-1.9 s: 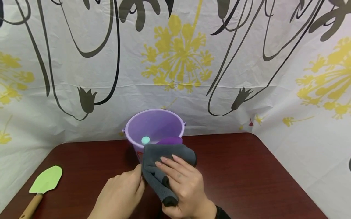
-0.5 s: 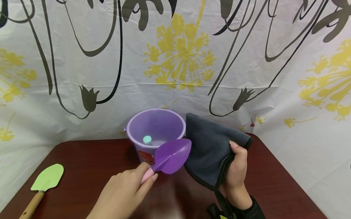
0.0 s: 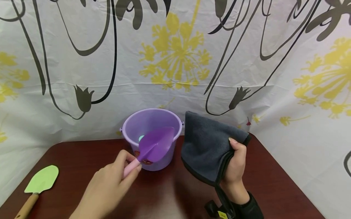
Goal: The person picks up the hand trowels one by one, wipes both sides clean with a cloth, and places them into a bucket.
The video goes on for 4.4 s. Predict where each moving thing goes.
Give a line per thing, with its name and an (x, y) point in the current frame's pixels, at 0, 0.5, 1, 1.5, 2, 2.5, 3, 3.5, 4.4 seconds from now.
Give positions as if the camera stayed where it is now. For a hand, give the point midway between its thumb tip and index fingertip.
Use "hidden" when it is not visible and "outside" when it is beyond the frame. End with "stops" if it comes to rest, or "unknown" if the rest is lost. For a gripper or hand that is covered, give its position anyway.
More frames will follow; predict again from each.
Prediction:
purple trowel with pink handle: (147, 151) (138, 133) (140, 122) (149, 120) (154, 131) (155, 140) (156, 139) (156, 143) (140, 138)
dark gray cloth: (209, 147) (209, 147) (207, 148) (207, 148) (204, 150) (200, 153) (198, 153) (198, 154) (195, 153)
left hand: (138, 165) (124, 146) (122, 130) (140, 125) (146, 130) (145, 135) (144, 135) (145, 135) (88, 140)
right hand: (231, 146) (232, 146) (232, 147) (230, 146) (224, 145) (223, 151) (220, 151) (219, 152) (215, 146)

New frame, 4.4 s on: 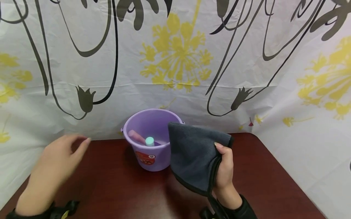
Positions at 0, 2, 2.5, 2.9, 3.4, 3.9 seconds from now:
green trowel with wooden handle: hidden hidden hidden hidden (73, 164) (101, 150)
right hand: (216, 148) (215, 154) (216, 155) (216, 155) (217, 155) (220, 153)

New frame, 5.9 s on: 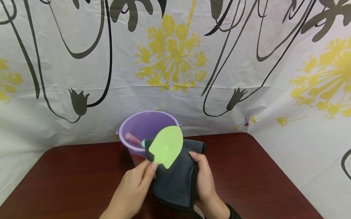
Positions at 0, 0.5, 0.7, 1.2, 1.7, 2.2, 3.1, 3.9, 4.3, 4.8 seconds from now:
green trowel with wooden handle: (161, 156) (161, 157) (162, 158) (164, 159) (169, 164) (167, 164) (154, 154) (156, 156) (159, 159) (160, 158)
dark gray cloth: (176, 172) (177, 171) (177, 172) (183, 169) (198, 153) (198, 151) (171, 173) (181, 165) (197, 153) (198, 152)
left hand: (157, 172) (157, 176) (158, 176) (158, 178) (163, 183) (161, 183) (151, 172) (152, 175) (153, 177) (154, 177)
right hand: (188, 154) (188, 154) (189, 153) (195, 148) (218, 139) (211, 142) (176, 159) (194, 147) (212, 138) (212, 139)

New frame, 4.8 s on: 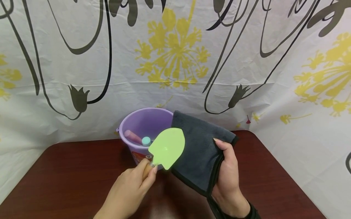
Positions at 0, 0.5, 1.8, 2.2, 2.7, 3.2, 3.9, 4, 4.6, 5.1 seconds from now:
green trowel with wooden handle: (160, 156) (159, 156) (170, 167) (173, 170) (171, 169) (170, 169) (169, 169) (169, 169) stops
dark gray cloth: (199, 151) (189, 157) (177, 164) (193, 151) (190, 152) (184, 157) (168, 168) (168, 168) (177, 161) (194, 149)
left hand: (154, 175) (153, 175) (162, 184) (165, 187) stops
right hand: (213, 137) (200, 142) (194, 148) (214, 138) (210, 140) (201, 144) (187, 156) (188, 156) (198, 146) (218, 139)

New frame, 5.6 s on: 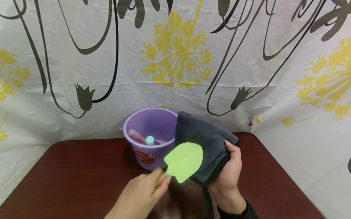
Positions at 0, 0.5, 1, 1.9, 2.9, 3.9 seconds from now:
green trowel with wooden handle: (175, 169) (174, 169) (171, 167) hidden hidden (165, 163)
dark gray cloth: (204, 147) (206, 146) (191, 140) (178, 151) (172, 154) (185, 142)
left hand: (167, 185) (166, 184) (164, 182) (160, 181) (158, 183) (155, 180)
right hand: (223, 136) (217, 144) (194, 146) (165, 172) (156, 177) (187, 154)

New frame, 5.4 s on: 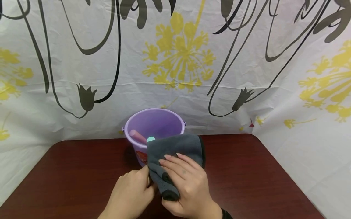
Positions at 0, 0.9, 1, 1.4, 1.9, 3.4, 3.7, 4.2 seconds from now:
green trowel with wooden handle: hidden (166, 163) (166, 163) (162, 162) (149, 165) (161, 160) (160, 160) (145, 172)
dark gray cloth: (174, 158) (189, 142) (189, 142) (186, 143) (174, 156) (185, 143) (184, 142) (169, 159)
left hand: (155, 186) (156, 180) (155, 180) (153, 180) (148, 176) (155, 178) (155, 178) (150, 178)
right hand: (161, 180) (195, 151) (196, 150) (190, 156) (167, 173) (184, 160) (185, 160) (161, 178)

